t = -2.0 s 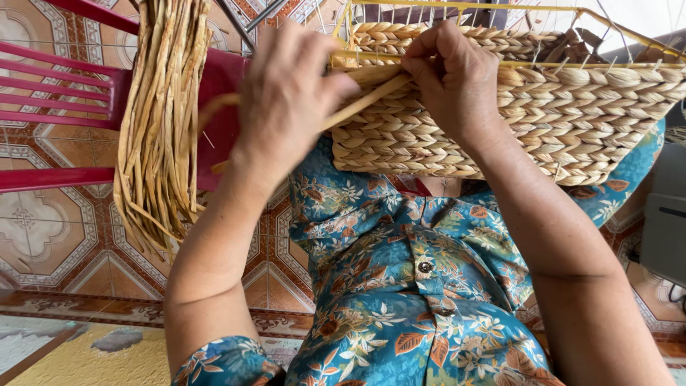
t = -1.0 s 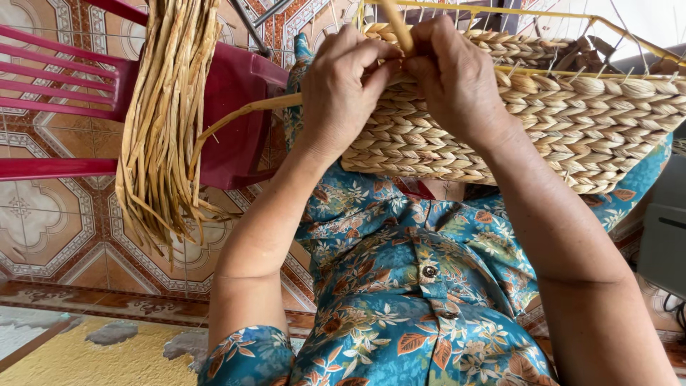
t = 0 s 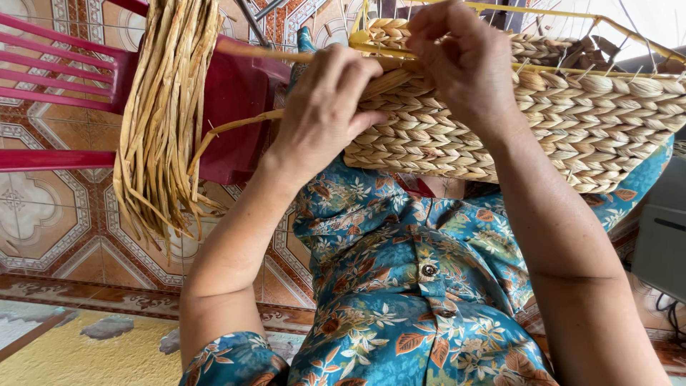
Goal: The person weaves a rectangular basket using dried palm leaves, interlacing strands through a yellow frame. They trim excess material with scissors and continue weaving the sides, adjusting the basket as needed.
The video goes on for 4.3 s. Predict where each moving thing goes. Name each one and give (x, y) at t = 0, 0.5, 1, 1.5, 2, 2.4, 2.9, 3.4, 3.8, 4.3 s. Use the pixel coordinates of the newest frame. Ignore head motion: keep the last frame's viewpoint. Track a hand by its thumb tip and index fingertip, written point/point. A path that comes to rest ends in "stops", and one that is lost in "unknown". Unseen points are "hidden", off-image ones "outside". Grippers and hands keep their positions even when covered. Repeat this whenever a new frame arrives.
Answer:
long dried palm strand: (247, 121) (169, 36) (365, 26) (266, 56) (248, 63) (204, 51) (339, 103) stops
short dried palm strand: (268, 54) (321, 73) (366, 89) (352, 111) (362, 90) (314, 20) (294, 33) (348, 65) (336, 65) (344, 62)
left hand: (369, 92)/(359, 70) (347, 57)/(333, 46) (375, 64)/(375, 55) (345, 69)/(334, 60) (350, 91)/(349, 54) (350, 71)/(311, 63) (342, 66)/(323, 43) (362, 65)/(359, 54) (359, 62)/(351, 48) (359, 65)/(355, 49)
right hand: (416, 43)/(417, 41) (376, 61)/(383, 53) (401, 54)/(401, 44) (382, 60)/(381, 56) (381, 35)/(379, 31) (358, 46)/(361, 30) (363, 62)/(357, 50) (394, 11)/(385, 9) (374, 43)/(366, 36) (372, 46)/(371, 44)

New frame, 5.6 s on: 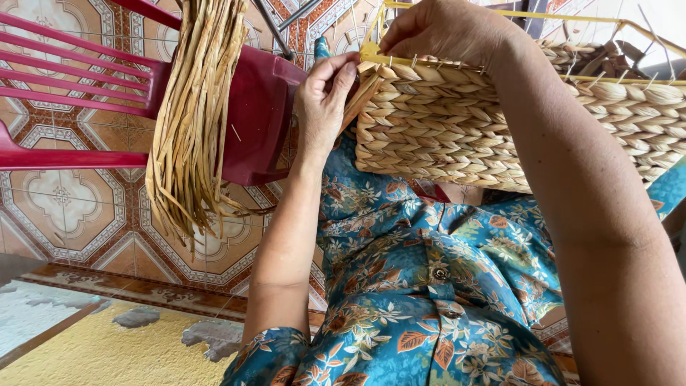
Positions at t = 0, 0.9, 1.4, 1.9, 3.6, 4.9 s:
metal scissors: hidden hidden hidden hidden (417, 152) (602, 214)
short dried palm strand: (362, 68) (357, 67) (329, 59) (304, 52) hidden hidden
left hand: (352, 64)/(356, 55) (357, 64)/(363, 54) (323, 50)/(336, 48) (253, 34)/(261, 37) (443, 112)/(449, 114) unknown
right hand: (390, 52)/(378, 44) (397, 52)/(382, 47) (383, 39)/(382, 37) (532, 6)/(539, 0) (627, 198)/(613, 176) (601, 213)/(606, 186)

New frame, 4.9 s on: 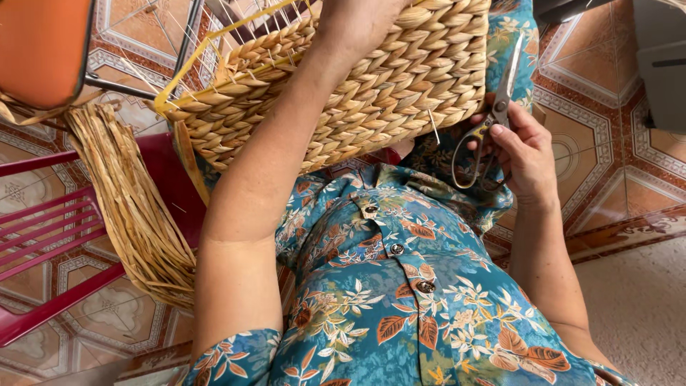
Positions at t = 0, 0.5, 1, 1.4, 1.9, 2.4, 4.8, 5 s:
woven basket with yellow frame: hidden hidden hidden (337, 68) (330, 65) (343, 67) (310, 60) (320, 64)
metal scissors: (495, 118) (488, 120) (486, 135) (553, 122) (455, 15) (649, 10) hidden hidden
right hand: (490, 119)/(487, 87) (475, 145)/(502, 118) (461, 172)/(489, 138) (522, 146)/(548, 103) (464, 61)/outside (610, 37)/outside (302, 152)/(276, 106) (272, 150)/(235, 94)

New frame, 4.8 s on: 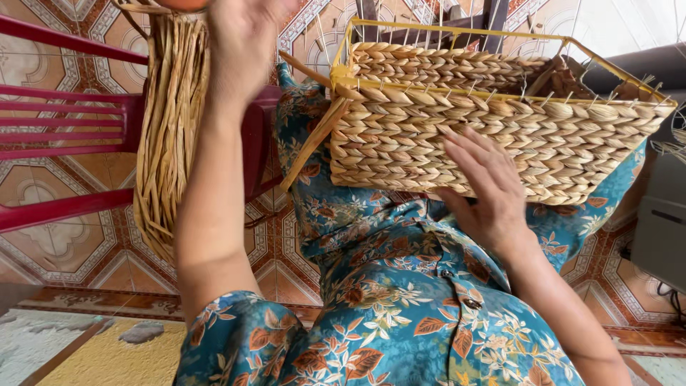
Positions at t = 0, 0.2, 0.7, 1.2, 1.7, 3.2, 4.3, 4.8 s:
woven basket with yellow frame: (488, 118) (490, 124) (495, 122) (492, 119) (484, 113) (464, 115) (469, 106) (465, 112)
left hand: (269, 1)/outside (354, 99)/(361, 69) (378, 88)/(360, 86) (383, 81)/(373, 34) (439, 76)/(452, 78) (500, 95)/(475, 95) (539, 91)/(530, 85) (536, 79)/(533, 78)
right hand: (438, 188)/(452, 145) (398, 171)/(409, 114) (386, 159)/(402, 85) (455, 147)/(467, 105) (432, 155)/(443, 105) (492, 140)/(525, 93) (543, 127)/(588, 89) (674, 108)/(683, 94)

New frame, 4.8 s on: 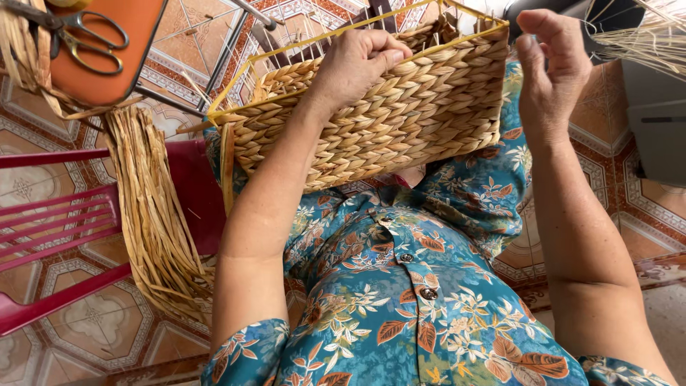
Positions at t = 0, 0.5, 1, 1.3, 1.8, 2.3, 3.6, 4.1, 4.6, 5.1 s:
woven basket with yellow frame: (370, 102) (378, 100) (376, 100) (378, 100) (375, 98) (380, 98) (371, 99) (360, 103) (353, 105) (337, 111)
long dried palm strand: (227, 169) (227, 169) (227, 169) (227, 169) (227, 169) (227, 169) hidden (226, 135) (195, 135) (143, 130)
short dried palm strand: (193, 128) (193, 128) (193, 128) (193, 128) (193, 128) (193, 128) (193, 128) (193, 128) (222, 111) (255, 111)
left hand: (404, 54)/(406, 53) (355, 92)/(346, 73) (349, 80)/(341, 62) (360, 62)/(378, 65) (386, 54)/(380, 57) (374, 48)/(375, 43) (253, 20)/(257, 37) (241, 140)/(224, 137) (232, 115)/(229, 103) (170, 103)/(179, 88)
right hand: (523, 36)/(525, 21) (438, 40)/(429, 38) (401, 97)/(388, 74) (402, 101)/(381, 71) (419, 100)/(402, 85) (430, 79)/(414, 70) (426, 42)/(410, 44) (228, 104)/(214, 94) (209, 100)/(200, 94) (221, 76)/(214, 78)

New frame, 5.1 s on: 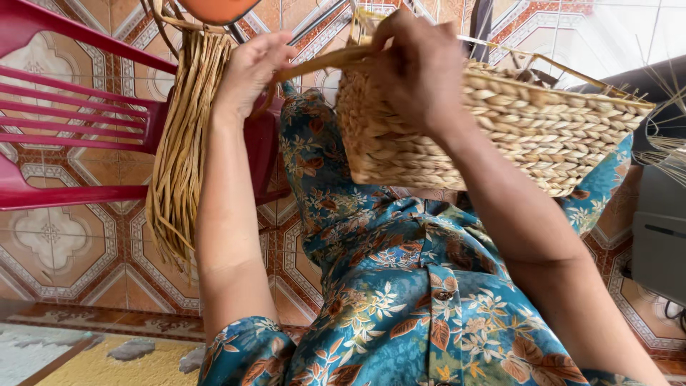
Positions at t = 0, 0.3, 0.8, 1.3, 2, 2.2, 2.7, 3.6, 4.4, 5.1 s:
woven basket with yellow frame: (482, 118) (429, 122) (499, 134) (518, 150) (477, 135) (491, 136) (500, 124) (480, 114) (474, 114) (488, 117)
long dried palm strand: (311, 64) (435, 58) (473, 225) (523, 211) (435, 169) (467, 182) (494, 150) (490, 136) (565, 149) (591, 126)
short dried palm strand: (406, 89) (478, 101) (547, 222) (546, 236) (526, 256) (541, 263) (590, 224) (590, 224) (590, 224) hidden
left hand: (287, 50)/(294, 39) (293, 66)/(311, 23) (402, 159)/(381, 102) (450, 223)/(465, 188) (486, 160)/(479, 145) (504, 176)/(494, 173) (449, 149)/(460, 126) (576, 181)/(592, 170) (520, 166)/(529, 145) (559, 150)/(559, 146)
right hand: (382, 45)/(379, 43) (596, 71)/(620, 53) (601, 175)/(608, 170) (577, 190)/(587, 180) (517, 183)/(527, 169) (524, 179)/(534, 166) (580, 174)/(600, 150) (571, 145)/(587, 144) (587, 135)/(599, 136) (579, 146)/(593, 147)

